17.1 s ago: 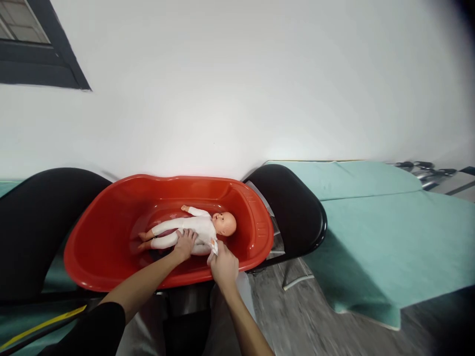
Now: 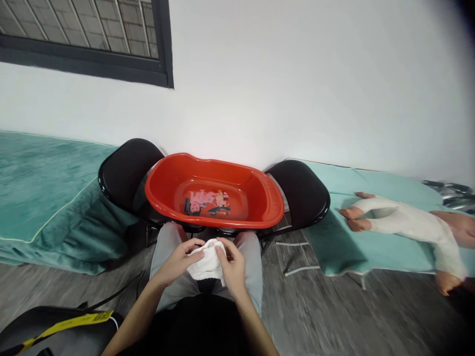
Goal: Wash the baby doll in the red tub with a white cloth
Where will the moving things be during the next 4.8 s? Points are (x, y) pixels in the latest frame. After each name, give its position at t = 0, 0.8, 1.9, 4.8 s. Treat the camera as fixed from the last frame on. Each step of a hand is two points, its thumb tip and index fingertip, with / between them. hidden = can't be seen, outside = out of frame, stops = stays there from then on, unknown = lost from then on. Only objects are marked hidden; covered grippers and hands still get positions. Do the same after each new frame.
baby doll with white body: (416, 223) (416, 223) (416, 223) outside
white cloth: (208, 261) (208, 259) (208, 259) (451, 251)
left hand: (206, 252)/(208, 247) (210, 252)/(212, 255) (212, 257)/(217, 249) (384, 237)/(371, 226)
right hand: (217, 245)/(215, 240) (212, 251)/(209, 244) (214, 248)/(210, 247) (463, 238)/(464, 242)

